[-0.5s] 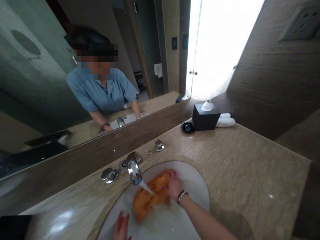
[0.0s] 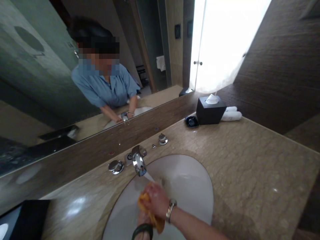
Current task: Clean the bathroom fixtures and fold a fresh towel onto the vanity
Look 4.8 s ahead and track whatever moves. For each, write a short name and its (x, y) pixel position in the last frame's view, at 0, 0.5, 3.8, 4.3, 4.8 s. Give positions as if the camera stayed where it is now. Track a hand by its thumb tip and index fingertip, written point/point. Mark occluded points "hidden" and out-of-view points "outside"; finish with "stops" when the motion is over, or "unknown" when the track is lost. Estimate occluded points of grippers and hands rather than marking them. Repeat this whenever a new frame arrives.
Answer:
orange cleaning cloth: (151, 209) (161, 193) (161, 193) (157, 193) hidden
right hand: (145, 204)/(144, 196) (161, 174)/(162, 175) (185, 178)/(183, 178) (167, 176)/(168, 180) unknown

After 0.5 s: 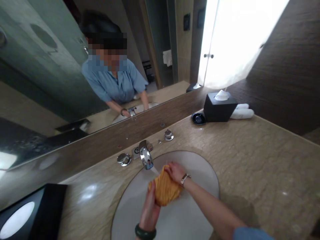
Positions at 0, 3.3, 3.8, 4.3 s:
left hand: (149, 182)/(154, 178) (139, 210)/(140, 209) (132, 224)/(134, 216) (109, 237)/(113, 229)
right hand: (166, 170)/(167, 171) (189, 175)/(187, 175) (171, 172)/(172, 176) unknown

